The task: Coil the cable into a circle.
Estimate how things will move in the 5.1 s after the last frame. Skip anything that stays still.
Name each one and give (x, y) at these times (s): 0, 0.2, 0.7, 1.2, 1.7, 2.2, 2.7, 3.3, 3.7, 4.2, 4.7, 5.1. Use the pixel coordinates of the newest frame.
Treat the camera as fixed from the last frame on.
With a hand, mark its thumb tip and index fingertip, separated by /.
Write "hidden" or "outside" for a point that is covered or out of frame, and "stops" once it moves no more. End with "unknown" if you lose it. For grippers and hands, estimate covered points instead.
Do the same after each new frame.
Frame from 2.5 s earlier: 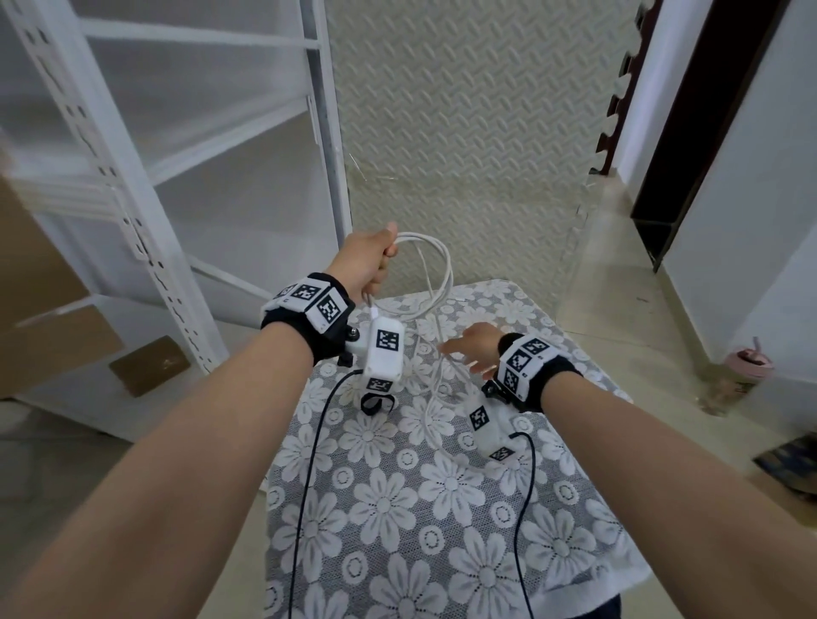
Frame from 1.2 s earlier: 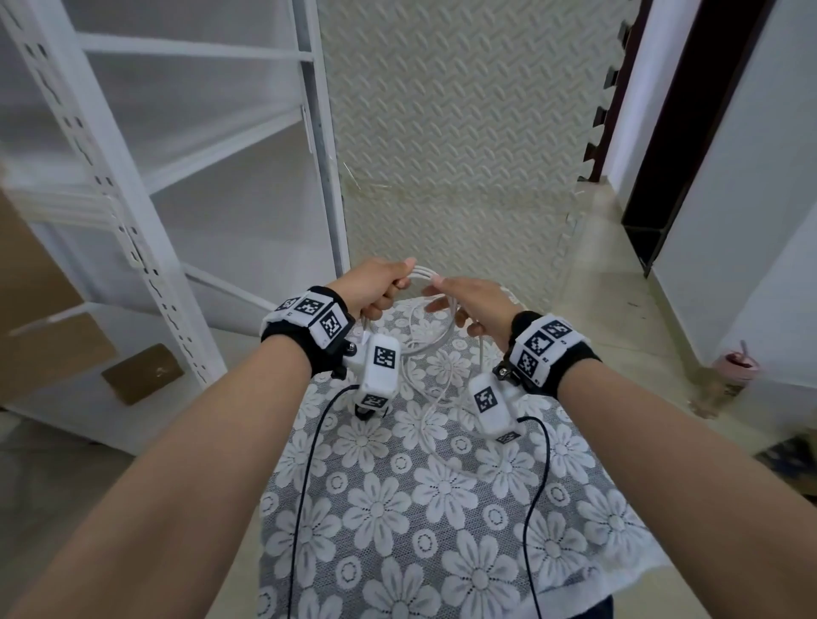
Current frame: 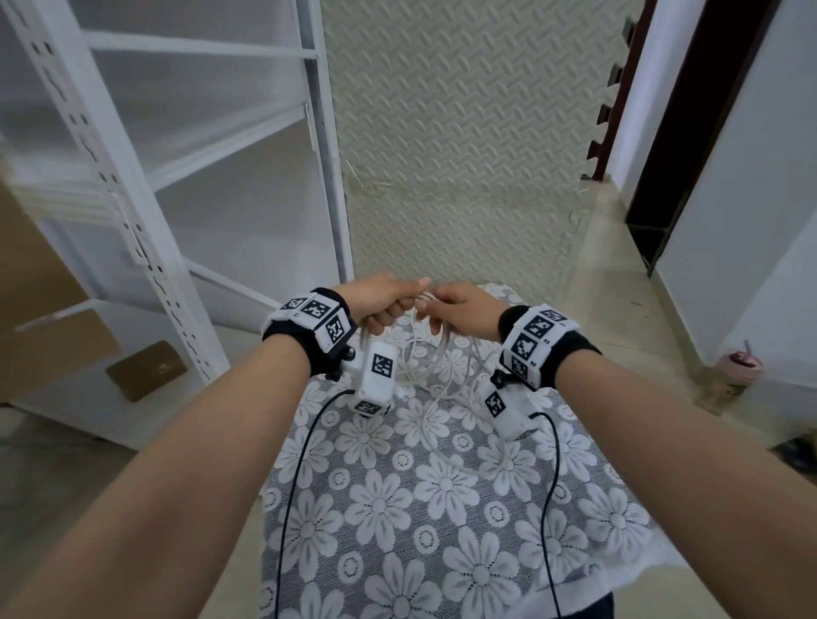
white cable: (423, 338) (417, 334) (410, 321) (419, 309) (421, 316) (427, 345) (422, 335) (414, 326) (408, 328) (388, 310) (383, 293) (369, 299)
left hand: (432, 279)/(408, 303) (428, 272)/(400, 291) (417, 259)/(390, 282) (407, 245)/(387, 274) (406, 257)/(389, 286) (441, 286)/(416, 316) (430, 278)/(398, 293) (422, 269)/(393, 287) (410, 273)/(384, 291) (379, 247)/(360, 270) (370, 228)/(350, 252) (348, 240)/(330, 264)
right hand: (414, 299)/(419, 317) (423, 285)/(421, 313) (435, 270)/(426, 298) (423, 289)/(431, 294) (434, 290)/(449, 306) (422, 316)/(434, 325) (445, 274)/(444, 295) (450, 303)/(463, 320) (468, 310)/(464, 318) (479, 321)/(473, 315) (488, 353)/(469, 320) (504, 303)/(497, 311)

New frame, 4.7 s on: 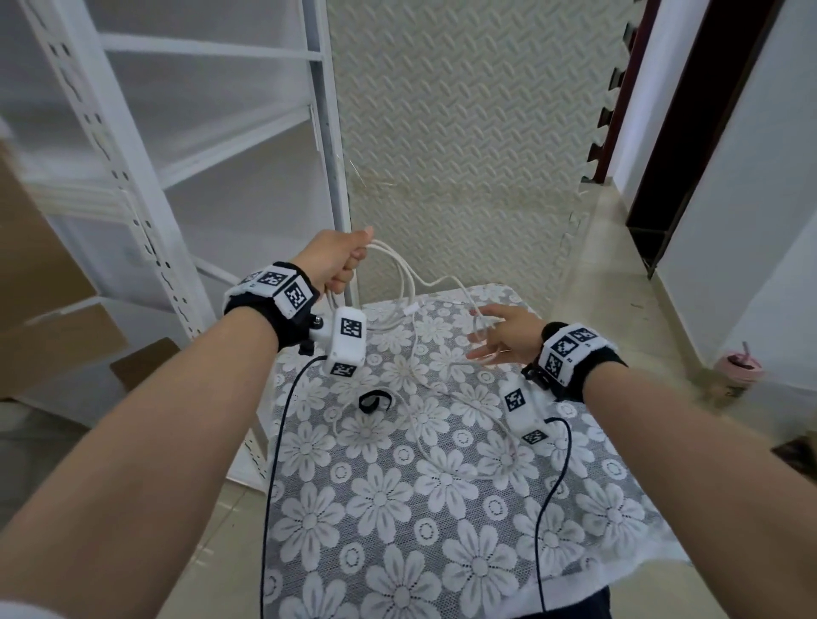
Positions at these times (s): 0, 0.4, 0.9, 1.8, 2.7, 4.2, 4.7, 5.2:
white cable: (386, 290) (372, 295) (372, 295) (402, 295) (390, 289) (406, 290) (411, 332) (428, 342)
left hand: (374, 226)/(355, 249) (352, 237)/(335, 261) (352, 237)/(335, 261) (408, 234)/(381, 256) (378, 226)/(356, 249) (375, 234)/(363, 265) (398, 267)/(398, 312) (438, 286)/(414, 308)
right hand: (489, 350)/(470, 318) (504, 301)/(498, 309) (525, 327)/(523, 336) (455, 264)/(442, 299) (498, 269)/(506, 291) (427, 283)/(430, 290) (426, 306)/(433, 315) (432, 320)/(434, 309)

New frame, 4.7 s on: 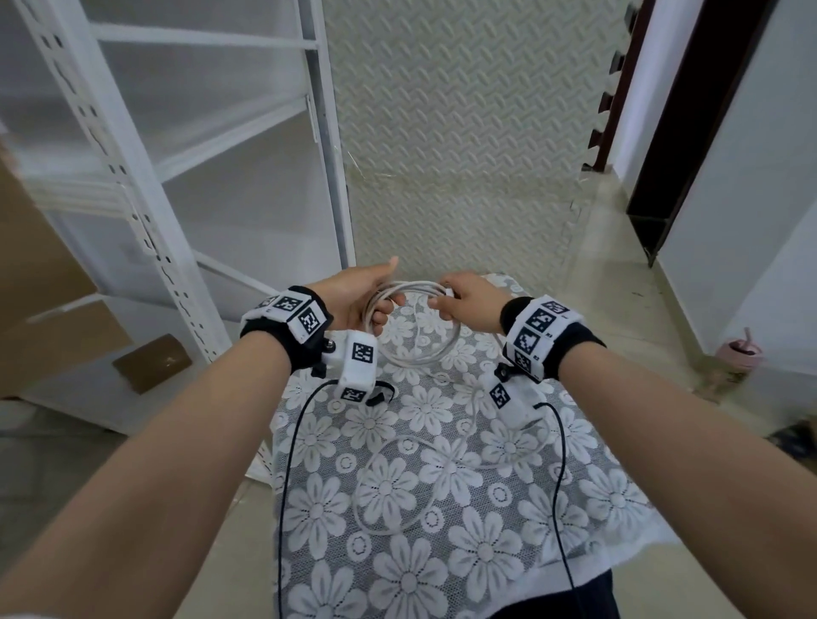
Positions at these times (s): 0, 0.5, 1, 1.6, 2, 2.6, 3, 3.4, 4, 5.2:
white cable: (414, 323) (431, 332) (438, 334) (435, 353) (434, 329) (423, 317) (426, 347) (431, 341) (414, 331) (386, 285)
left hand: (400, 258)/(401, 303) (441, 276)/(417, 299) (432, 273)/(427, 314) (459, 283)/(447, 333) (432, 261)/(404, 293) (414, 253)/(394, 286) (441, 271)/(429, 322) (455, 262)/(432, 317) (430, 282)/(398, 298) (381, 216)/(349, 244)
right hand: (429, 297)/(435, 305) (435, 311)/(436, 299) (450, 309)/(464, 322) (431, 323)/(456, 332) (435, 308)/(449, 317) (436, 290)/(449, 312) (422, 316)/(441, 329) (425, 308)/(440, 321) (442, 300)/(449, 316) (487, 316)/(498, 321)

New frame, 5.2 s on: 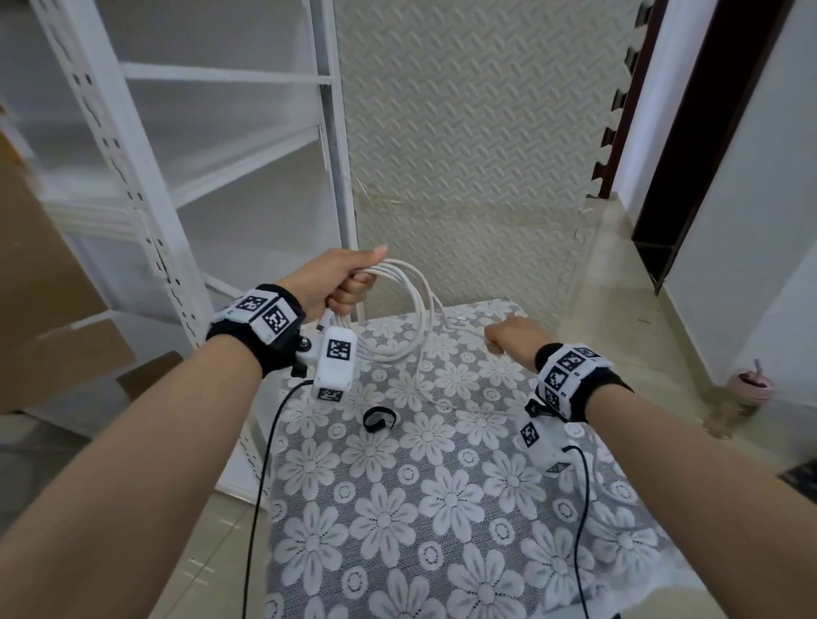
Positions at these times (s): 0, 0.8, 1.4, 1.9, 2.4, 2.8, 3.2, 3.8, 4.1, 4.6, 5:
white cable: (389, 313) (409, 316) (414, 318) (423, 312) (427, 325) (426, 362) (435, 366) (430, 342) (434, 343) (433, 376) (428, 360)
left hand: (386, 246)/(353, 272) (398, 255)/(371, 284) (402, 259)/(378, 287) (394, 257)/(380, 288) (404, 282)/(398, 313) (434, 301)/(424, 335) (448, 310)/(427, 333) (426, 295)/(405, 317) (426, 301)/(408, 320) (448, 311)/(424, 343) (433, 297)/(405, 323)
right hand: (490, 345)/(500, 351) (455, 287)/(441, 342) (475, 287)/(469, 310) (474, 279)/(440, 305) (452, 297)/(457, 313) (427, 323)/(439, 335) (425, 325)/(438, 338) (443, 312)/(450, 323) (448, 305)/(447, 321) (426, 329)/(430, 343) (432, 322)/(433, 338)

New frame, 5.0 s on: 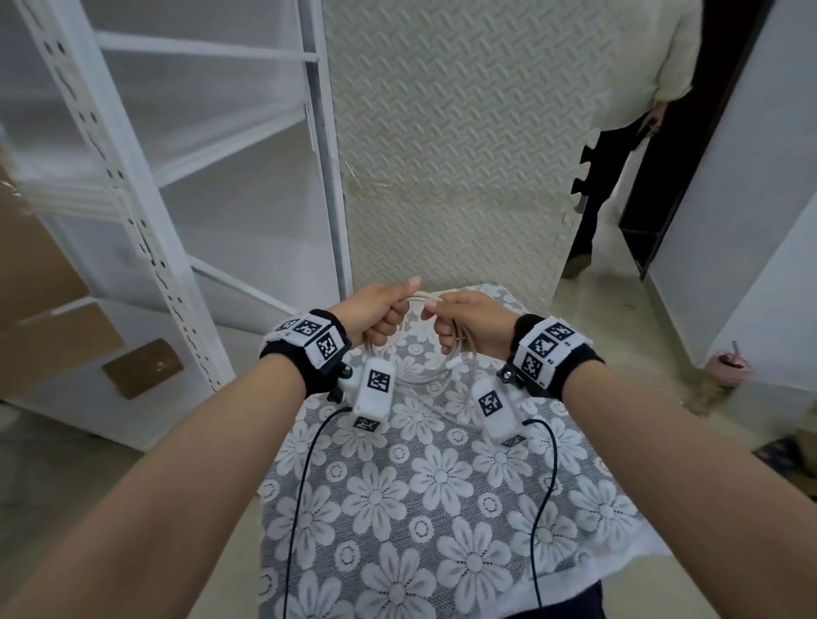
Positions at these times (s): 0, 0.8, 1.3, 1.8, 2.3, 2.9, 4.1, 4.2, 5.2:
white cable: (419, 340) (418, 311) (409, 302) (409, 300) (402, 305) (408, 303) (410, 339) (406, 331) (412, 329)
left hand: (423, 277)/(396, 303) (389, 256)/(378, 290) (373, 251)/(366, 286) (374, 249)/(369, 283) (362, 254)/(359, 288) (373, 257)/(375, 291) (416, 289)/(385, 307) (410, 281)/(381, 301) (395, 266)/(396, 310)
right hand: (422, 303)/(423, 318) (452, 271)/(435, 290) (445, 300)/(448, 289) (448, 293)/(459, 285) (442, 289)/(449, 287) (438, 285)/(448, 279) (417, 300)/(412, 313) (424, 293)/(414, 310) (432, 297)/(437, 316)

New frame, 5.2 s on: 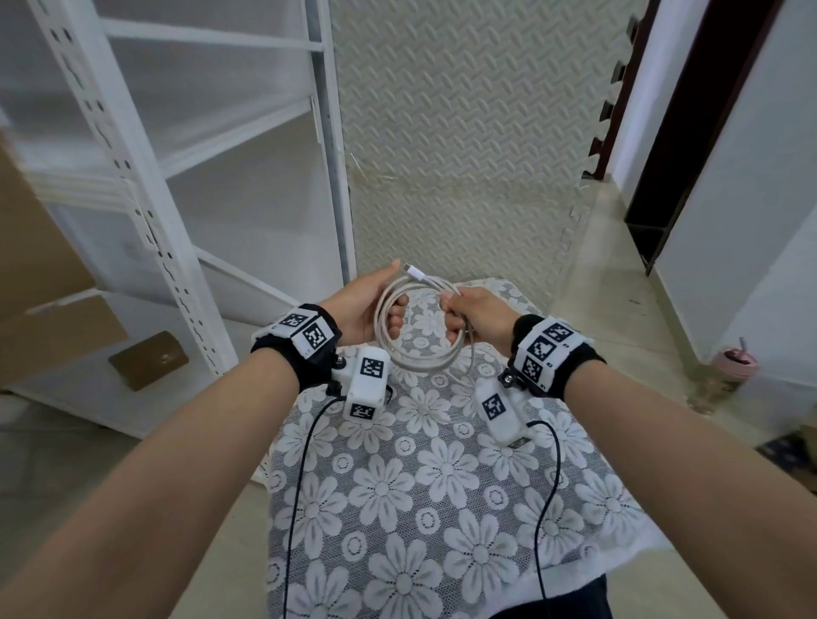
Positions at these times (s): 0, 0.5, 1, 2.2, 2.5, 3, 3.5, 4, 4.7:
white cable: (420, 322) (419, 357) (412, 331) (409, 300) (420, 290) (419, 273) (417, 271) (421, 255) (421, 262)
left hand: (403, 259)/(404, 302) (443, 293)/(415, 331) (434, 265)/(401, 291) (415, 236)/(385, 263) (419, 221)/(383, 250) (410, 204)/(374, 237) (406, 202)/(372, 238) (406, 185)/(375, 223) (412, 194)/(380, 230)
right hand: (440, 289)/(445, 309) (415, 320)/(424, 338) (424, 278)/(428, 316) (472, 324)/(463, 328) (468, 329)/(456, 334) (464, 329)/(450, 310) (445, 321)/(440, 314) (450, 315)/(446, 313) (463, 330)/(467, 342)

